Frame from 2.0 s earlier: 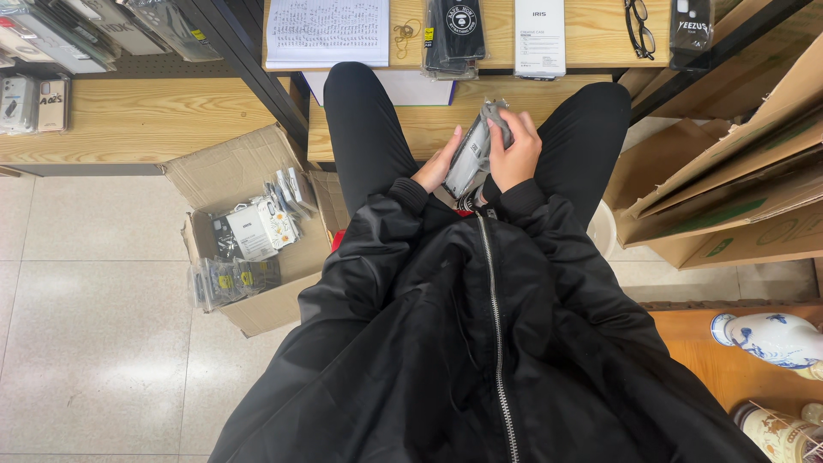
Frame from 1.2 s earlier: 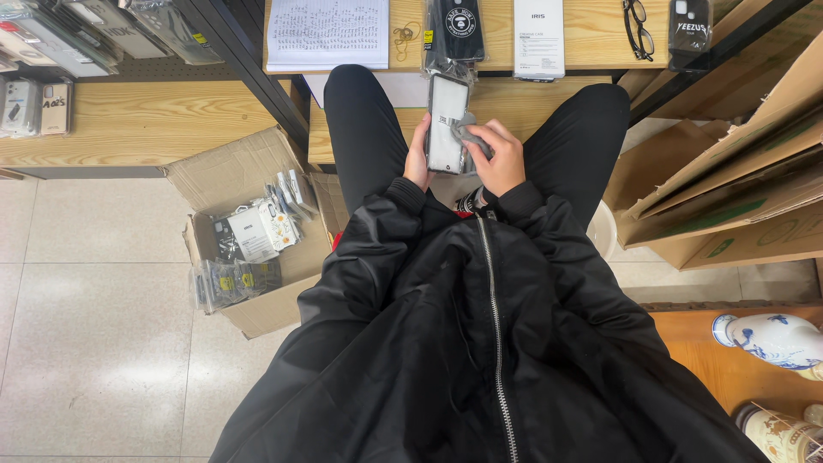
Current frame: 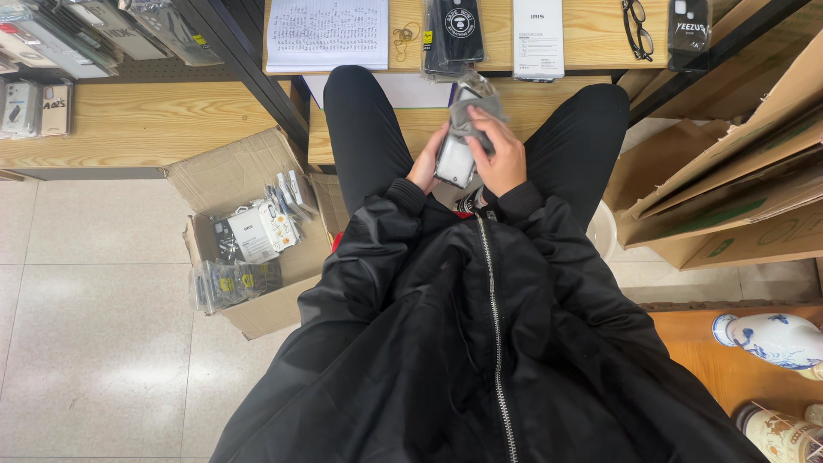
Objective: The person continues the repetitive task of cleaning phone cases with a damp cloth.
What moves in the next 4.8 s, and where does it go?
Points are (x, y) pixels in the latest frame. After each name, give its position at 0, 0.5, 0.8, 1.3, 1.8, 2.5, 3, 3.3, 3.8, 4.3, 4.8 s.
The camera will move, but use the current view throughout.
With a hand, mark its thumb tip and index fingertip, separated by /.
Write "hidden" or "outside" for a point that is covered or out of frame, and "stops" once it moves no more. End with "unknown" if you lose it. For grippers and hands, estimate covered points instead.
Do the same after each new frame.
grey cleaning cloth: (473, 117) (465, 134) (503, 139) (464, 167) (465, 163) (506, 144) (542, 107) (527, 96) (484, 93) (485, 83) (482, 93)
plain black phone case in plastic sleeve: (460, 144) (452, 126) (440, 120) (441, 111) (426, 105) (501, 62) (542, 36) stops
left hand: (453, 123)/(462, 120) (436, 119)/(450, 119) (423, 106)/(445, 107) (444, 118)/(434, 98) (438, 115)/(409, 101) (418, 113)/(418, 106) (419, 119)/(425, 109) (421, 117)/(428, 108) (423, 118)/(431, 111) (427, 120)/(436, 113) (426, 120)/(439, 116)
right hand: (468, 134)/(469, 129) (469, 135)/(473, 127) (523, 115)/(509, 112) (437, 170)/(447, 150) (446, 162)/(453, 153) (521, 109)/(517, 106) (565, 56)/(556, 64) (547, 53)/(541, 63) (475, 49)/(482, 58) (488, 29)/(491, 42) (486, 40)/(484, 38)

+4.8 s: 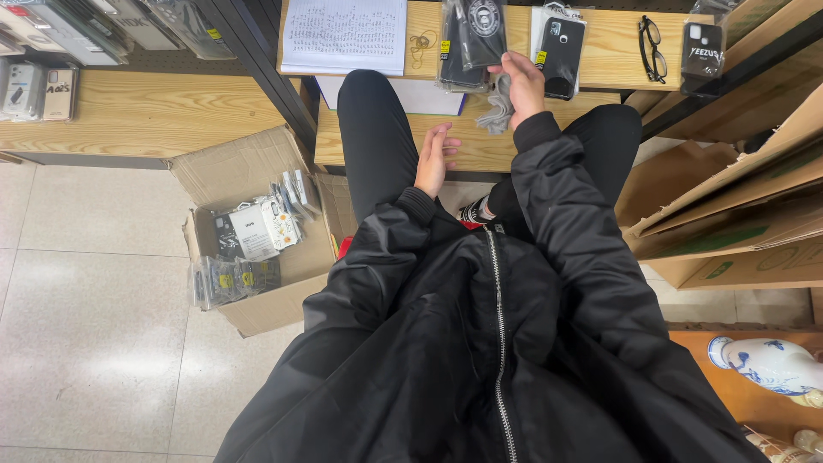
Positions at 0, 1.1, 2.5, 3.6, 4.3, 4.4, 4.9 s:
grey cleaning cloth: (496, 105) (497, 139) (484, 145) (464, 166) (463, 165) (466, 160) (468, 153)
black phone case with round ape logo in plastic sleeve: (482, 22) (487, 49) (463, 139) (456, 134) (460, 137) (463, 139) (467, 137)
left hand: (440, 129)/(452, 126) (437, 130)/(458, 127) (441, 131)/(448, 128) (436, 127)/(442, 124) (442, 130)/(465, 141) (447, 131)/(471, 144) (458, 142)/(475, 146)
right hand: (504, 54)/(501, 51) (506, 90)/(495, 99) (470, 155)/(494, 130) (462, 172)/(459, 167) (463, 173)/(458, 164) (468, 168)/(461, 159) (470, 167)/(463, 156)

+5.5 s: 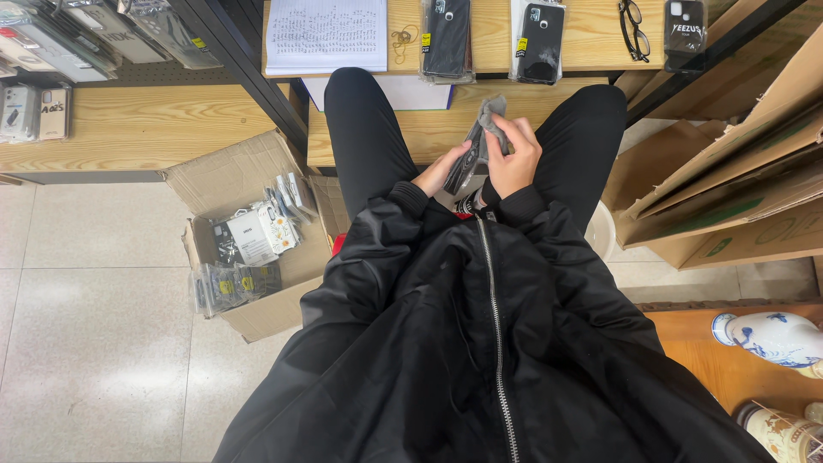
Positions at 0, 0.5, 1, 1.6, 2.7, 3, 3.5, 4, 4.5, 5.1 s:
grey cleaning cloth: (492, 118) (448, 156) (485, 122) (464, 135) (477, 133) (491, 120) (482, 123) (508, 116) (508, 120) (493, 128)
black phone case with round ape logo in plastic sleeve: (471, 153) (430, 125) (464, 139) (444, 126) (461, 135) (472, 152) (468, 157) (475, 155) (468, 141) (456, 130)
left hand: (481, 138)/(480, 140) (415, 114)/(416, 119) (449, 130)/(449, 134) (425, 112)/(428, 112) (462, 114)/(455, 112) (475, 130)/(483, 136) (476, 135)/(483, 146) (489, 140)/(494, 148) (456, 124)/(482, 139) (434, 118)/(462, 132)
right hand: (489, 128)/(489, 115) (450, 162)/(442, 156) (487, 134)/(482, 121) (466, 146)/(460, 137) (475, 140)/(472, 130) (491, 128)/(490, 116) (480, 133)/(479, 122) (506, 118)/(508, 110) (507, 115)/(510, 110) (488, 125)/(491, 123)

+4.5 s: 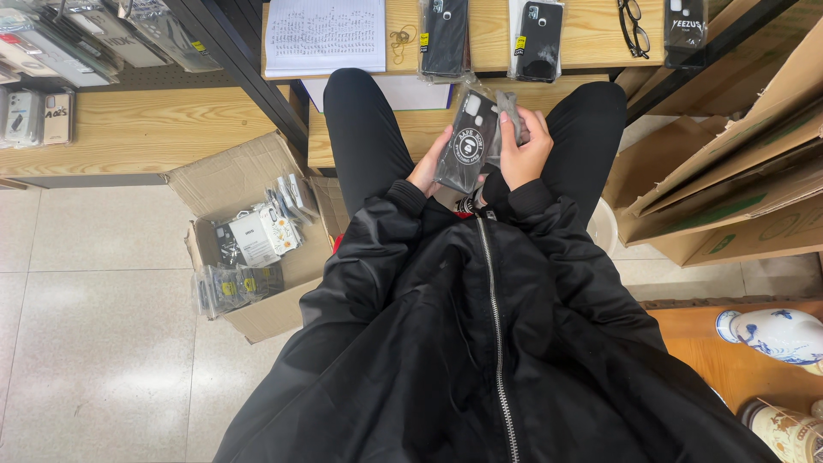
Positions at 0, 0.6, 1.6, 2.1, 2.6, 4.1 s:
grey cleaning cloth: (507, 120) (491, 128) (476, 132) (445, 151) (457, 139) (455, 140)
black phone case with round ape logo in plastic sleeve: (467, 141) (455, 131) (459, 139) (442, 125) (451, 130) (442, 127)
left hand: (455, 124)/(481, 139) (433, 119)/(461, 132) (459, 131)/(462, 125) (433, 131)/(440, 119) (443, 134)/(452, 127) (434, 122)/(436, 109)
right hand: (506, 115)/(508, 110) (487, 124)/(490, 123) (473, 137)/(471, 127) (450, 161)/(441, 153) (457, 150)/(453, 140) (458, 151)/(453, 142)

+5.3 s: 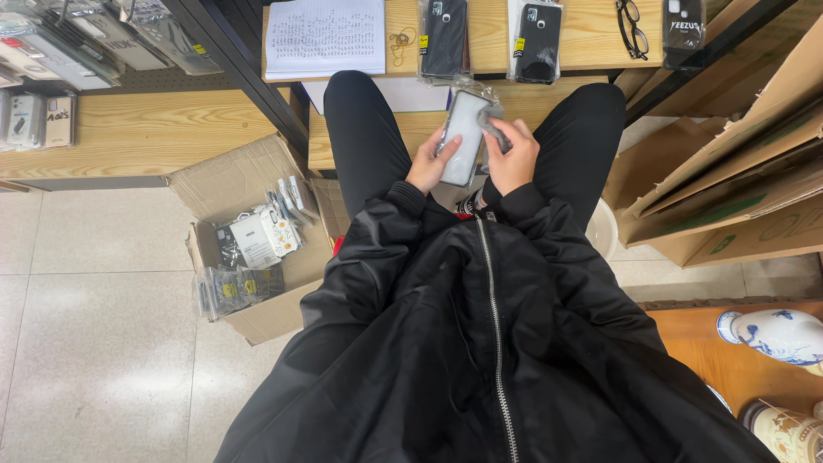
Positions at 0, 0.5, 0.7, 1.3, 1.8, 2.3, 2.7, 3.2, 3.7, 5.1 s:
grey cleaning cloth: (490, 122) (493, 121) (482, 127) (485, 123) (447, 153) (473, 130) (472, 131) (469, 132) (458, 139) (475, 128)
black phone case with round ape logo in plastic sleeve: (463, 138) (470, 149) (468, 151) (468, 155) (452, 132) (462, 140) (459, 139) (459, 137) (448, 131) (454, 134)
left hand: (467, 133)/(463, 123) (478, 152)/(476, 135) (476, 151)/(475, 138) (472, 150)/(474, 133) (424, 120)/(444, 114) (441, 121)/(459, 118) (444, 126)/(459, 125) (447, 129)/(456, 125) (433, 125)/(440, 111) (438, 122)/(453, 124)
right hand: (487, 132)/(488, 121) (488, 129)/(490, 117) (477, 137)/(474, 124) (482, 133)/(480, 120) (449, 166)/(441, 155) (473, 141)/(468, 130) (471, 140)/(466, 130) (470, 144)/(465, 132) (461, 151)/(454, 141) (474, 140)/(471, 128)

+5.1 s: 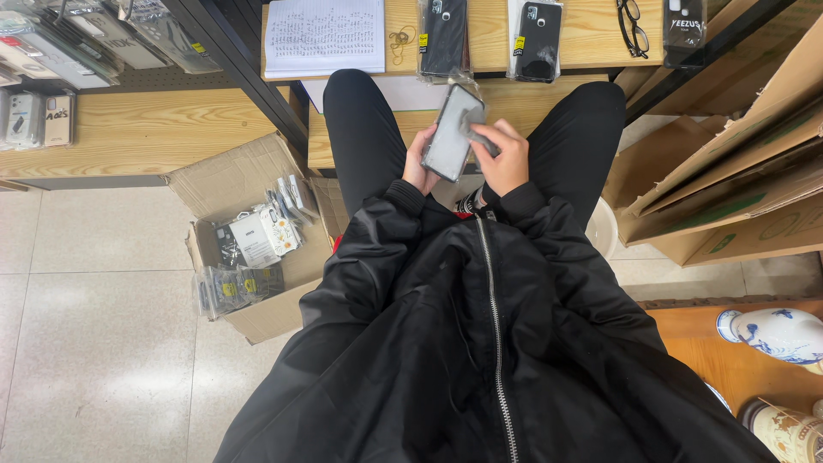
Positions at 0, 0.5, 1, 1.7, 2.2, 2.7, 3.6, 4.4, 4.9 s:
grey cleaning cloth: (475, 127) (485, 123) (495, 119) (453, 144) (435, 158) (439, 157) (457, 138) (507, 116) (512, 124)
black phone case with round ape logo in plastic sleeve: (454, 132) (458, 135) (465, 143) (456, 138) (448, 127) (437, 124) (444, 128) (461, 140) (455, 139)
left hand: (437, 121)/(453, 123) (443, 124)/(455, 122) (451, 129)/(462, 126) (440, 128)/(453, 127) (428, 129)/(444, 129) (416, 121)/(433, 118) (423, 124)/(441, 121) (449, 125)/(466, 126) (446, 127)/(466, 125)
right hand: (474, 139)/(470, 127) (482, 133)/(479, 122) (490, 128)/(489, 116) (456, 154)/(447, 144) (446, 164)/(435, 155) (447, 165)/(436, 160) (462, 152)/(454, 144) (503, 120)/(506, 111) (511, 114)/(516, 105)

